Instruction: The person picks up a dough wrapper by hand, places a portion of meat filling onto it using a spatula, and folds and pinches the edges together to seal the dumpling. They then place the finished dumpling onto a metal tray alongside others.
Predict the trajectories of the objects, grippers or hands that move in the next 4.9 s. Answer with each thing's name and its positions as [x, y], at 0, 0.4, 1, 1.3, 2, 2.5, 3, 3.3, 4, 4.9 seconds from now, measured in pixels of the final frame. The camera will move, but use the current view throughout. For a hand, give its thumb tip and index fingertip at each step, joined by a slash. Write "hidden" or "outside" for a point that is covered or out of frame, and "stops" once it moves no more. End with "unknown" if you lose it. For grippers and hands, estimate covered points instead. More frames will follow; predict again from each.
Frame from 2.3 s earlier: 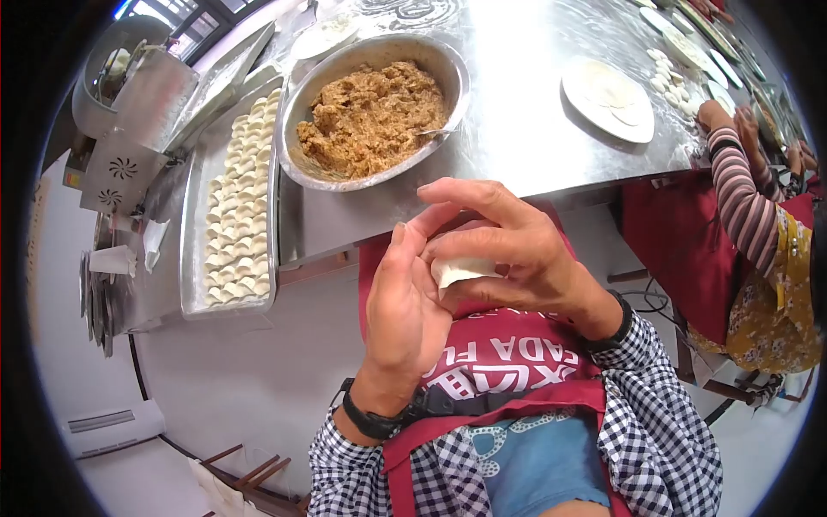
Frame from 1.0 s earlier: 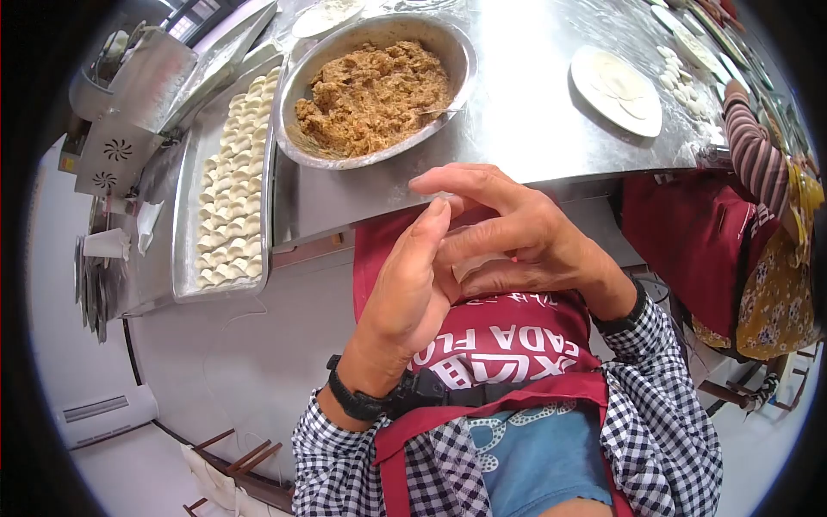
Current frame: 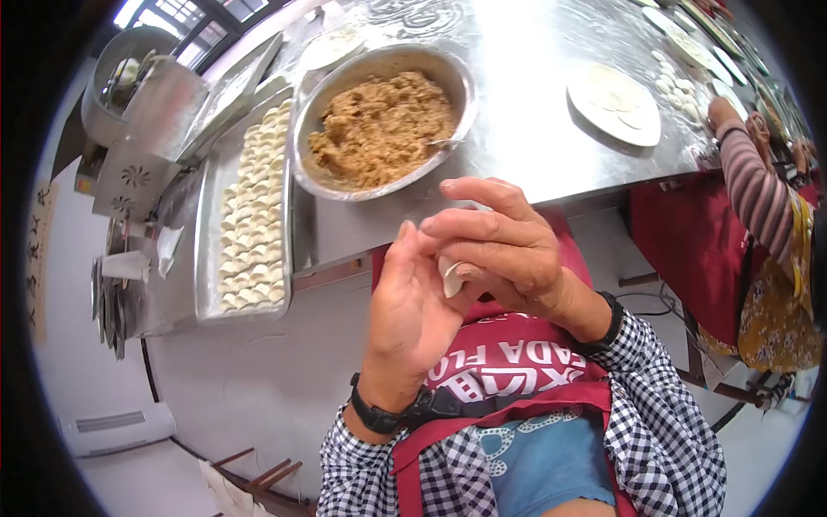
folded dumpling: [451, 277] [320, 251] [174, 217] [202, 186] [232, 177] hidden hidden hidden hidden [228, 162]
round dough wrapper: hidden hidden hidden hidden hidden hidden [626, 98] [626, 102] [612, 90] [365, 205]
left hand: [396, 223]/[461, 207] [308, 255]/[321, 224] [182, 217]/[181, 211] [205, 189]/[205, 181] [228, 183]/[237, 171] [223, 182]/[223, 167] [215, 220]/[221, 208] [291, 256]/[306, 241] [385, 199]/[393, 179] [361, 195]/[369, 179]
right hand: [455, 268]/[448, 249] [451, 255]/[432, 216] [496, 182]/[474, 158] [526, 162]/[512, 137] [522, 149]/[504, 127] [624, 100]/[622, 85] [638, 91]/[634, 86] [635, 94]/[634, 92] [621, 74]/[615, 69] [442, 148]/[432, 139]

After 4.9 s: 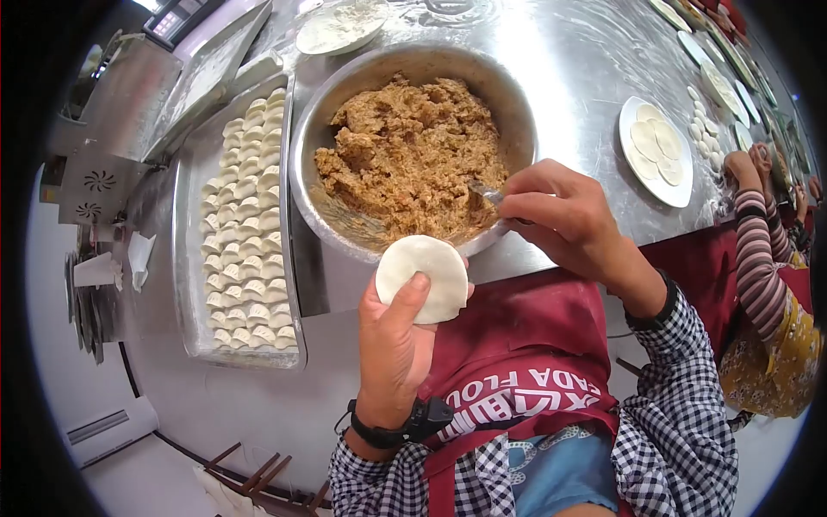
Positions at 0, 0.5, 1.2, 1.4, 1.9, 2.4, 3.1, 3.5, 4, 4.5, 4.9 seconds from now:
round dough wrapper: [421, 278] [399, 323] [387, 315] [387, 314] [388, 290] [407, 254] [412, 254] [418, 249] [417, 254] [431, 286] [498, 321]
flat metal spatula: [490, 195] [498, 176] [486, 194] [476, 198] [494, 190] [443, 269] [460, 255] [508, 249] [511, 221] [493, 212] [489, 205]
left hand: [426, 276]/[424, 243] [381, 315]/[395, 292] [361, 306]/[372, 285] [353, 307]/[368, 283] [339, 282]/[363, 253] [355, 251]/[390, 218] [361, 248]/[397, 215] [369, 242]/[401, 211] [369, 243]/[398, 216] [389, 283]/[412, 240] [458, 310]/[487, 270]
right hand: [516, 217]/[512, 210] [519, 171]/[506, 156] [500, 174]/[487, 170] [497, 166]/[485, 165] [538, 172]/[523, 154] [516, 334]/[499, 319] [534, 304]/[528, 293] [573, 236]/[561, 223] [581, 198]/[565, 183] [522, 268]/[508, 242] [527, 332]/[530, 332]

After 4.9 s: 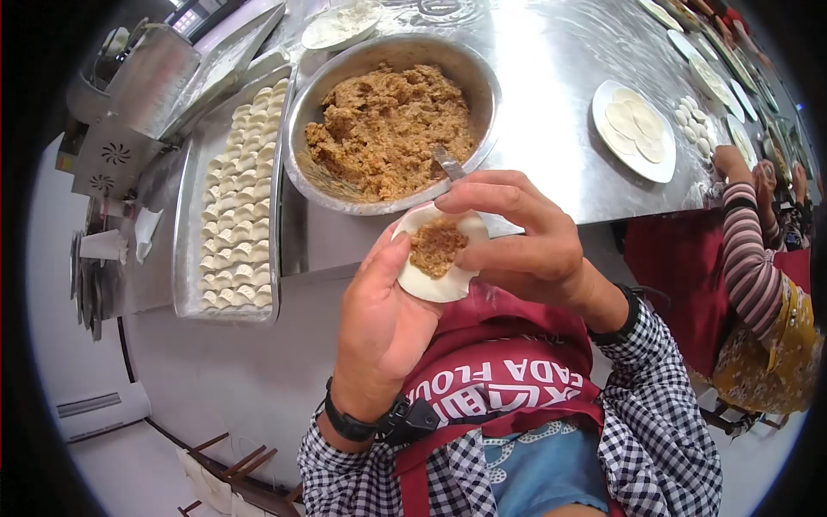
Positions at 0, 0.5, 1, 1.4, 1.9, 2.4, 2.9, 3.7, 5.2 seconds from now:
round dough wrapper: [438, 251] [474, 296] [478, 289] [485, 286] [475, 294] [470, 306] [470, 309] [472, 311] [498, 294]
left hand: [395, 232]/[429, 201] [504, 308]/[488, 244] [493, 308]/[485, 262] [496, 309]/[477, 258] [496, 301]/[474, 249] [493, 313]/[461, 250] [502, 318]/[463, 252] [502, 328]/[473, 250] [498, 315]/[476, 245]
right hand: [469, 264]/[463, 251] [499, 292]/[505, 272] [534, 265]/[543, 246] [508, 302]/[532, 263] [501, 291]/[528, 272] [499, 307]/[516, 282] [495, 312]/[515, 290] [494, 324]/[508, 301] [489, 303]/[502, 283]

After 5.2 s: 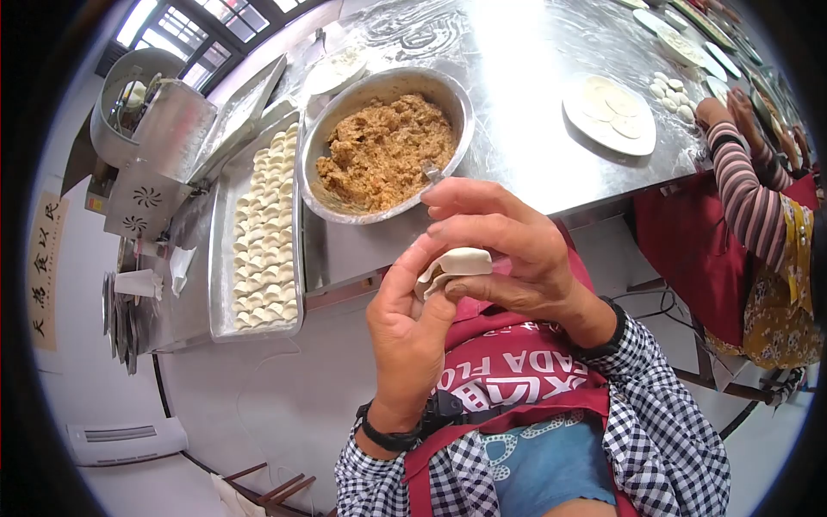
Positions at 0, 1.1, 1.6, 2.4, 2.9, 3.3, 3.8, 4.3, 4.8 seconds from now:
round dough wrapper: [455, 268] [441, 267] [440, 267] [434, 261] [441, 261] [439, 258] [450, 264] [439, 259] [452, 263]
left hand: [457, 286]/[437, 232] [460, 270]/[438, 226] [460, 271]/[438, 226] [444, 266]/[429, 226] [452, 266]/[435, 227] stops

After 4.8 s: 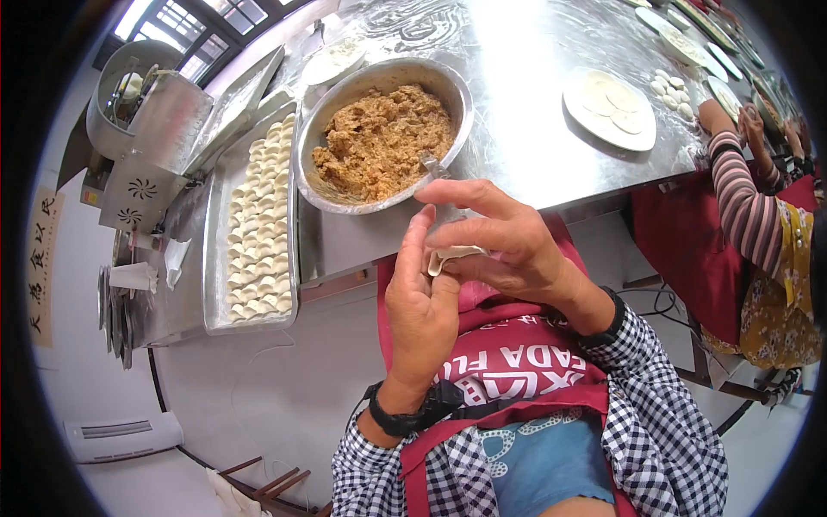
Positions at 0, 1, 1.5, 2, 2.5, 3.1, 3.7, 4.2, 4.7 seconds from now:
round dough wrapper: [450, 256] [460, 252] [458, 250] [469, 250] [472, 253] [476, 269] [455, 266] [448, 266] [452, 274]
left hand: [451, 256]/[425, 213] [449, 269]/[438, 214] [445, 263]/[457, 220] [437, 255]/[459, 223] [420, 252]/[462, 232] [422, 252]/[466, 232] [416, 250]/[456, 233] [433, 252]/[455, 224] [428, 252]/[450, 222]
right hand: [450, 256]/[447, 239] [447, 261]/[444, 245] [456, 259]/[458, 249] [456, 259]/[455, 249] [458, 260]/[459, 253] [465, 285]/[455, 260] [460, 273]/[451, 256] [453, 267]/[445, 253] [454, 268]/[450, 253]

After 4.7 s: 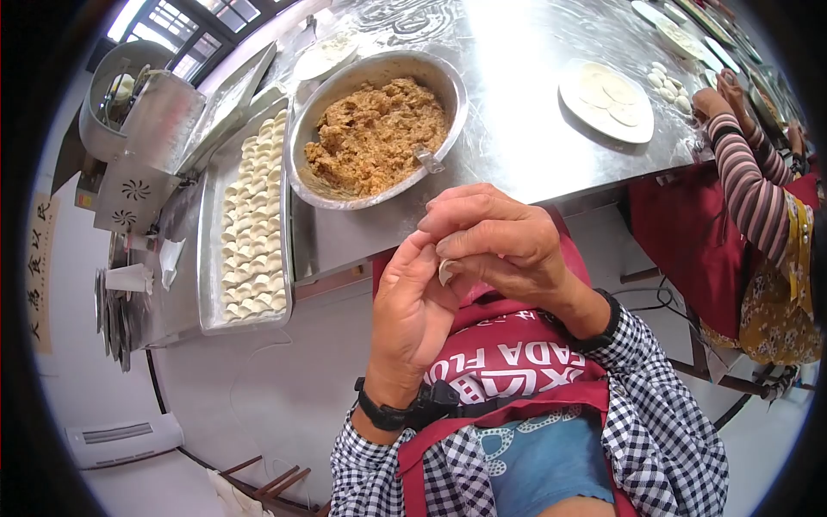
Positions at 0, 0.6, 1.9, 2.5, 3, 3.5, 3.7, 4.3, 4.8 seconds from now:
round dough wrapper: [447, 270] [443, 274] [447, 271] [448, 266] [467, 268] [468, 273] [470, 274] [475, 276] hidden
left hand: [422, 247]/[445, 216] [413, 246]/[439, 212] [407, 249]/[442, 222] [403, 249]/[449, 224] [424, 241]/[483, 230] [434, 236]/[490, 223] [431, 235]/[493, 229] [449, 243]/[501, 239] [436, 235]/[500, 242]
right hand: [449, 264]/[445, 248] [441, 267]/[444, 249] [441, 297]/[436, 257] [455, 288]/[448, 267] [466, 290]/[464, 276] [476, 282]/[473, 267] [478, 277]/[473, 262] [481, 289]/[477, 272] [480, 298]/[472, 277]

